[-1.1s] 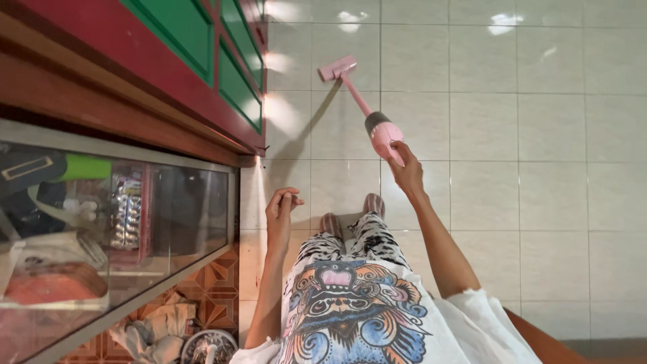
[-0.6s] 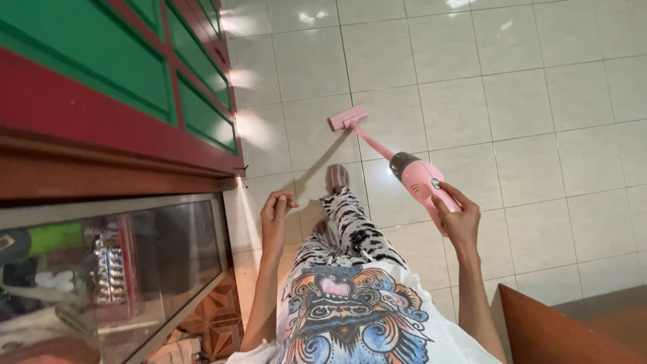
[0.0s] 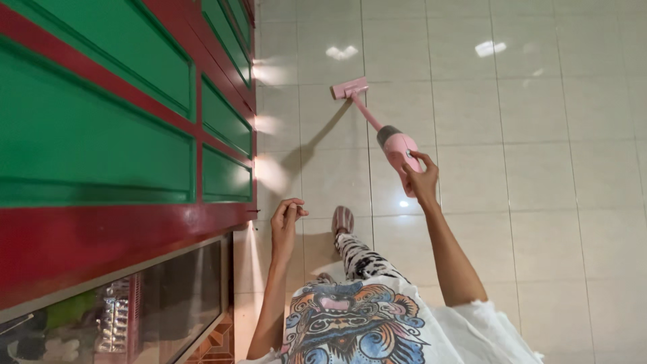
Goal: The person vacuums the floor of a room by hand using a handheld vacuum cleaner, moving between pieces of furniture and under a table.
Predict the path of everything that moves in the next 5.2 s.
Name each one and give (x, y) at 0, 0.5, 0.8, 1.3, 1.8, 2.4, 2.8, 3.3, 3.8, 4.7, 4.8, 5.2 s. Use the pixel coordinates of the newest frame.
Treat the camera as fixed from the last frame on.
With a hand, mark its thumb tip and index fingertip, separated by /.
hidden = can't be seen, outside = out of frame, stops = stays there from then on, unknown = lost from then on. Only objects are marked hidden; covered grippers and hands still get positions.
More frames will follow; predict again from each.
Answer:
pink handheld stick vacuum cleaner: (390, 139) (379, 106) (378, 127) (321, 55) (288, 44) outside (340, 18) outside outside outside outside outside
left hand: (293, 204)/(303, 204) (311, 163)/(320, 164) (310, 148)/(320, 149) (272, 109)/(281, 110) (234, 56)/(245, 59) (228, 39)/(238, 43) (245, 17)/(255, 23) outside outside outside outside outside
right hand: (405, 165)/(410, 155) (387, 132)/(391, 120) (396, 159)/(394, 145) (336, 83)/(335, 71) (299, 73)/(300, 60) (295, 17)/(302, 10) (352, 42)/(360, 36) outside outside outside outside outside

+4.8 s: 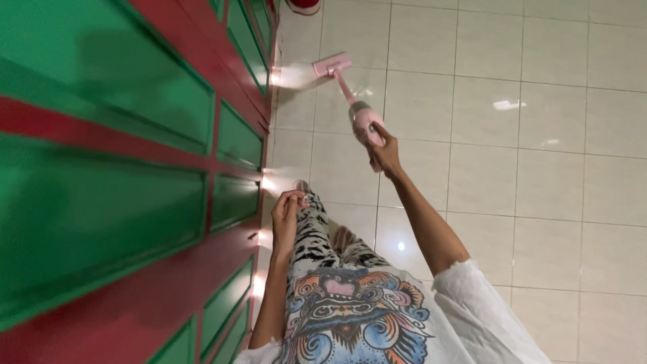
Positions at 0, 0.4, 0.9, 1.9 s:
pink handheld stick vacuum cleaner: (361, 113) (345, 137) (323, 68) (383, 96)
left hand: (294, 196)/(304, 196) (279, 134)/(288, 134) (265, 108)/(274, 111) (290, 82)/(298, 87)
right hand: (369, 142)/(372, 124) (366, 171)/(372, 149) (336, 91)/(346, 83) (393, 129)/(402, 120)

